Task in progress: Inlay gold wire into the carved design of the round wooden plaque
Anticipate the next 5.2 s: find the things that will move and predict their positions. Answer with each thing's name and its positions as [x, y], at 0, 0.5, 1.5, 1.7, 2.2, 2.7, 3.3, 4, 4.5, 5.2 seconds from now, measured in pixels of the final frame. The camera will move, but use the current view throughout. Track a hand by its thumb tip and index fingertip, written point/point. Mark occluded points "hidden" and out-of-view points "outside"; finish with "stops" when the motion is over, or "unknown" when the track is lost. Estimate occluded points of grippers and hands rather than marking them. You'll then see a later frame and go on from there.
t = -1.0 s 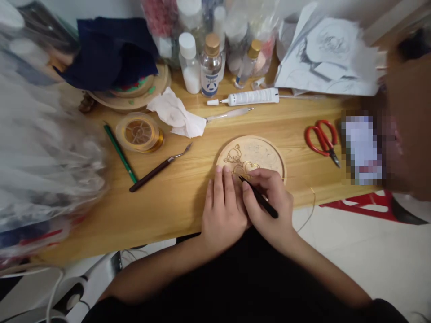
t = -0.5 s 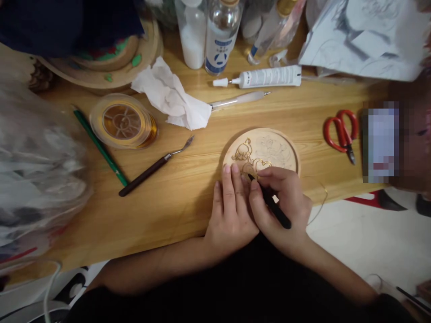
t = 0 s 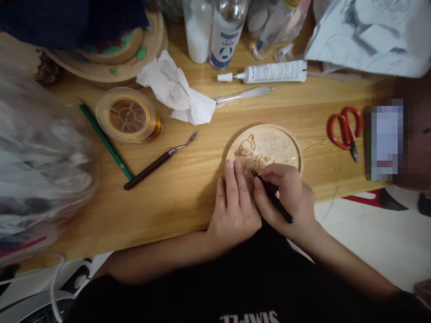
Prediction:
black tweezers: [273, 196] [271, 199] [301, 189] [315, 187] [319, 200] [287, 196] [279, 196] [278, 196] [279, 193] [283, 178]
thin gold wire strand: [332, 205] [282, 151] hidden hidden hidden hidden [250, 144] [252, 142] [249, 139] [242, 136]
left hand: [255, 192]/[251, 172] [259, 195]/[248, 174] [267, 205]/[246, 172] [264, 205]/[246, 171] [264, 204]/[246, 170] [267, 212]/[247, 172] [268, 204]/[249, 173] [256, 200]/[249, 171] [274, 209]/[249, 171] [271, 213]/[246, 171]
right hand: [256, 184]/[260, 176] [257, 187]/[252, 191] [278, 183]/[282, 177] [290, 180]/[286, 176] [317, 188]/[278, 185] [267, 190]/[265, 183] [263, 188]/[258, 182] [261, 186]/[257, 181] [264, 185]/[258, 180] [267, 180]/[260, 178]

